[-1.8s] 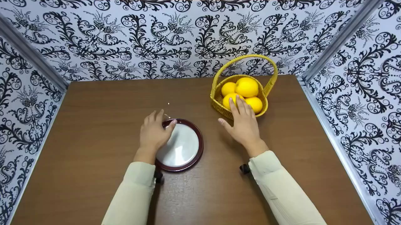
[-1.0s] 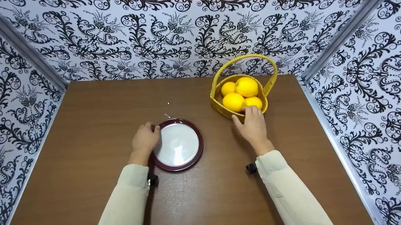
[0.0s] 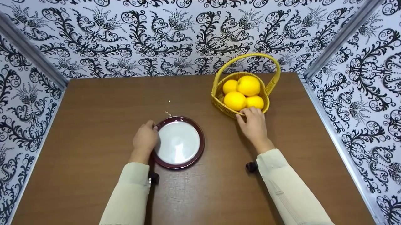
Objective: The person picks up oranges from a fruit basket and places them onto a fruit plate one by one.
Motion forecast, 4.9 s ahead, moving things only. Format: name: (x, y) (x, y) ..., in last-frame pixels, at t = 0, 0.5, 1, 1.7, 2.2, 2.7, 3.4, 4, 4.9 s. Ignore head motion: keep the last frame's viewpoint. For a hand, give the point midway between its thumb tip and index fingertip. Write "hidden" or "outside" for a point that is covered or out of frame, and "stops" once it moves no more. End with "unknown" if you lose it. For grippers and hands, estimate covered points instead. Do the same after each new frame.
yellow wicker basket with handle: (242, 95) (242, 99) (242, 105) (242, 112) stops
orange: (249, 86) (249, 89) (249, 95) (249, 102) stops
orange: (235, 101) (235, 105) (235, 112) (236, 119) stops
orange: (255, 103) (255, 106) (255, 113) (255, 119) (255, 122) (248, 123) stops
right hand: (240, 117) (240, 121) (241, 128) (242, 136) (242, 139) (242, 138) (244, 137) (251, 116) (248, 97)

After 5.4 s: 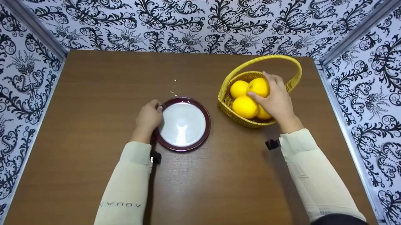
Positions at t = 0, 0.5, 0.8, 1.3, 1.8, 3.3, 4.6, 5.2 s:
orange: (259, 88) (258, 88) (259, 88) (259, 88) (258, 88) (233, 100) (199, 126) (193, 132)
right hand: (257, 83) (257, 85) (257, 85) (257, 85) (257, 85) (230, 99) (195, 127) (189, 134)

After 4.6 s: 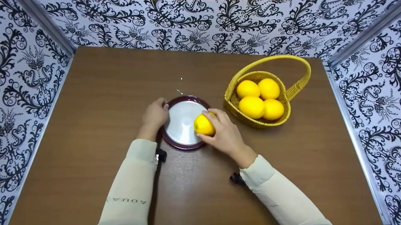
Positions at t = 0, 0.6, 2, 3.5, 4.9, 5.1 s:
orange: (205, 124) (199, 131) (195, 135) stops
right hand: (201, 125) (195, 132) (192, 134) (222, 112) (246, 102) (246, 103)

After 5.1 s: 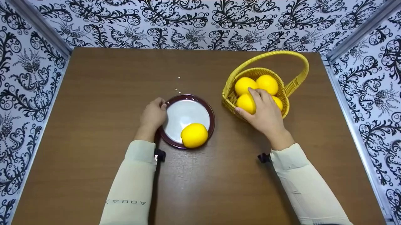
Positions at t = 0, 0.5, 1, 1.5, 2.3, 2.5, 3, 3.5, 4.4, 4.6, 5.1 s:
orange: (247, 104) (247, 103) (247, 103) (248, 103) (248, 102) (248, 102) (244, 102) (236, 104) (220, 114) (217, 116) (213, 118)
right hand: (244, 100) (244, 102) (245, 102) (245, 102) (245, 101) (245, 101) (241, 101) (232, 104) (215, 114) (213, 116) (208, 118)

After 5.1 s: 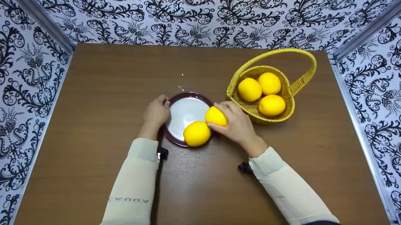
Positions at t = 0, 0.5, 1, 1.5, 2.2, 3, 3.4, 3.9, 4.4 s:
orange: (197, 134) (194, 134) (190, 135) stops
orange: (217, 116) (213, 117) (209, 118) (207, 120) (208, 118) (210, 112) stops
right hand: (212, 116) (209, 116) (205, 118) (203, 119) (207, 118) (219, 110) (230, 106) (248, 100) (259, 100)

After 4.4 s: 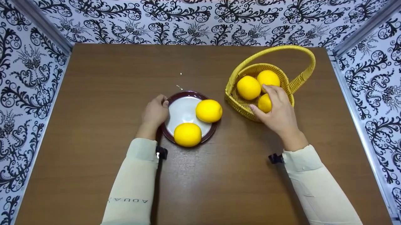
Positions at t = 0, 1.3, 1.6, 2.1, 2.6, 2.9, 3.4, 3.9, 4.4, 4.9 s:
orange: (268, 103) (267, 102) (268, 102) (266, 102) (265, 102) (265, 102) (265, 101) (265, 100) (264, 99) (257, 101)
right hand: (258, 98) (264, 100) (266, 101) (263, 101) (263, 101) (263, 101) (263, 101) (264, 99) (262, 97) (256, 99)

